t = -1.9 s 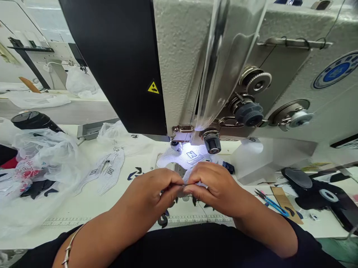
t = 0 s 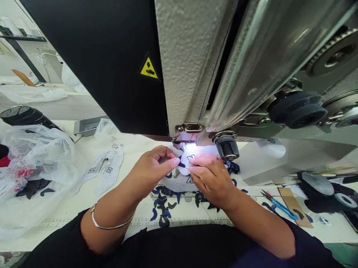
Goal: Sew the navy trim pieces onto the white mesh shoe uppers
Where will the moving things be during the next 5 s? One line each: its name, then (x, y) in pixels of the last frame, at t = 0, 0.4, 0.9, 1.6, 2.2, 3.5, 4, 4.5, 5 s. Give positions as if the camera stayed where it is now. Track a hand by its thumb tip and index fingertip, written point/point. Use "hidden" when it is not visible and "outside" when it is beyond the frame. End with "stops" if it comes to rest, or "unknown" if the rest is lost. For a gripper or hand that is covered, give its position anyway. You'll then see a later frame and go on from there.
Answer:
navy crescent trim piece: (181, 165) (181, 163) (183, 161) (183, 159) (183, 158) (186, 158) (186, 157) (187, 155) (187, 155)
left hand: (180, 159)/(174, 163) (180, 160)/(174, 163) (183, 158)/(174, 159) (180, 160)/(176, 146) (183, 158)/(175, 146) (186, 158)/(182, 150) (185, 157)/(181, 153) (186, 157)/(183, 156) (187, 157)/(181, 149)
right hand: (194, 172)/(190, 170) (194, 171)/(185, 168) (196, 169)/(186, 165) (197, 167)/(188, 162) (197, 167)/(188, 163) (198, 167)/(193, 162) (198, 165)/(189, 162) (200, 162)/(190, 161) (200, 159)/(190, 161)

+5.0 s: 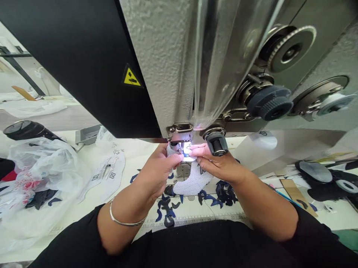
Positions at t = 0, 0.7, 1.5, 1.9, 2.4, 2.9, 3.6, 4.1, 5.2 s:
white mesh shoe upper: (189, 170) (189, 168) (184, 166) (186, 169) (182, 170) (182, 169) (183, 166) (189, 154) (188, 153)
navy crescent trim piece: (185, 154) (184, 153) (182, 151) (182, 150) (183, 148) (183, 145) hidden hidden hidden
left hand: (185, 156)/(179, 149) (183, 154)/(176, 150) (174, 152)/(170, 148) (182, 159)/(176, 166) (179, 156)/(174, 161) (178, 153)/(173, 159) (170, 170)/(168, 173) (171, 154)/(171, 150) (172, 176)/(170, 178)
right hand: (198, 158)/(188, 160) (198, 159)/(188, 158) (192, 165)/(186, 157) (194, 164)/(185, 156) (185, 172)/(181, 156) (192, 165)/(183, 159) (198, 158)/(191, 152) (205, 174)/(198, 175) (190, 190)/(189, 188)

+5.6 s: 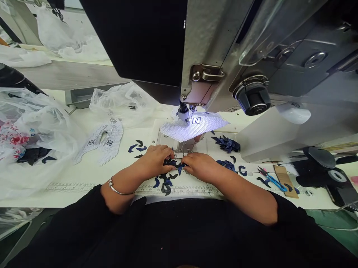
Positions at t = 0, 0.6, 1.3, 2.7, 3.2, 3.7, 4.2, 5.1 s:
white mesh shoe upper: (194, 126) (194, 126) (194, 126) (194, 126) (188, 127) (190, 133) stops
navy crescent trim piece: hidden hidden (173, 164) (179, 172) (174, 124) (184, 131) stops
left hand: (174, 167)/(172, 159) (172, 164)/(172, 160) (173, 157)/(171, 158) (180, 171)/(175, 170) (176, 122)/(168, 121) (185, 126)/(176, 130) (189, 125)/(179, 129) (192, 123)/(185, 126)
right hand: (185, 169)/(185, 164) (185, 168)/(184, 164) (178, 175)/(180, 176) (184, 170)/(183, 174) (201, 136)/(195, 128) (201, 139)/(194, 135) stops

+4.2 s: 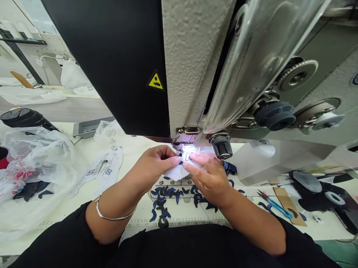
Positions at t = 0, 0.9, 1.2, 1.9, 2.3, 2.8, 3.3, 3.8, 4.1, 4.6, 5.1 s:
white mesh shoe upper: (185, 163) (184, 161) (184, 162) (185, 162) (186, 163) (185, 161) (186, 161) (187, 161) (187, 160) (185, 156) (191, 155)
navy crescent trim piece: (181, 162) (182, 160) (182, 160) (182, 159) (184, 160) (185, 158) (185, 159) (185, 157) (185, 156) (185, 152) (187, 149)
left hand: (184, 157)/(175, 160) (186, 155)/(180, 157) (184, 155)/(180, 157) (184, 156)/(180, 156) (183, 158)/(179, 158) (185, 156)/(179, 150) (184, 156)/(180, 152) (184, 157)/(180, 150) (183, 156)/(179, 150) (179, 152)/(172, 148) (176, 143)/(167, 151)
right hand: (194, 169)/(185, 166) (194, 167)/(186, 164) (195, 167)/(186, 164) (195, 167)/(186, 164) (197, 166)/(188, 165) (197, 161)/(188, 162) (196, 162)/(187, 162) (199, 159)/(190, 160) (199, 158)/(190, 159) (197, 163)/(187, 158) (185, 174)/(182, 156)

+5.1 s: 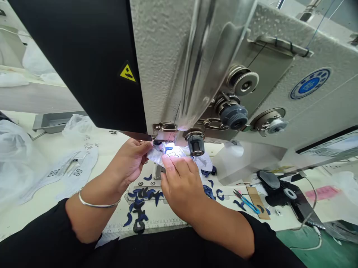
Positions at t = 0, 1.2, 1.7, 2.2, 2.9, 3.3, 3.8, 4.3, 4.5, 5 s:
white mesh shoe upper: (172, 155) (166, 153) (175, 180) (176, 174) (159, 181) (159, 183) (159, 180) stops
navy crescent trim piece: (168, 149) hidden (174, 181) (176, 174) (157, 191) (161, 193) (160, 193) stops
navy crescent trim piece: hidden hidden hidden hidden (105, 175) (105, 175) (105, 175) (118, 171) (129, 167) (157, 158)
left hand: (157, 142)/(147, 150) (153, 145)/(144, 145) (132, 149)/(131, 146) (152, 137)/(144, 133) (153, 193)/(157, 181) (145, 200)/(147, 194) (106, 178)/(102, 177) unknown
right hand: (164, 174)/(162, 156) (174, 165)/(166, 157) (185, 172)/(185, 183) (186, 169)/(186, 177) (176, 171)/(165, 162) (175, 168)/(165, 165) (174, 169)/(165, 165) (177, 170)/(166, 168) (177, 171)/(166, 170) (176, 172)/(167, 171)

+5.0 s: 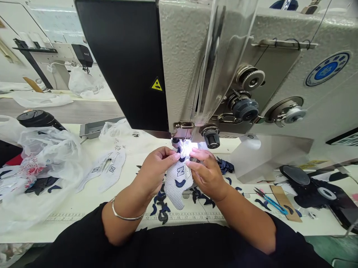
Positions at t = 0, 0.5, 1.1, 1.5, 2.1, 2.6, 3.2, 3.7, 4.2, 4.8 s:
navy crescent trim piece: (180, 184) (180, 184) (182, 189) (181, 190) (181, 190) (180, 182) (181, 184) (182, 182) (180, 178) (177, 172)
navy crescent trim piece: (178, 151) (178, 152) (181, 163) (179, 161) (179, 161) (182, 155) (183, 154) (182, 154) (183, 151) (182, 148)
left hand: (182, 155)/(174, 157) (181, 156)/(174, 158) (183, 160)/(175, 163) (183, 159)/(174, 162) (182, 159)/(174, 161) (184, 152)/(176, 146) stops
right hand: (194, 167)/(186, 166) (194, 166)/(185, 164) (193, 168)/(184, 165) (194, 167)/(184, 166) (194, 167)/(185, 165) (194, 162)/(186, 159) (195, 163)/(187, 160) (197, 161)/(187, 159) (193, 159)/(186, 155) (192, 157)/(185, 152)

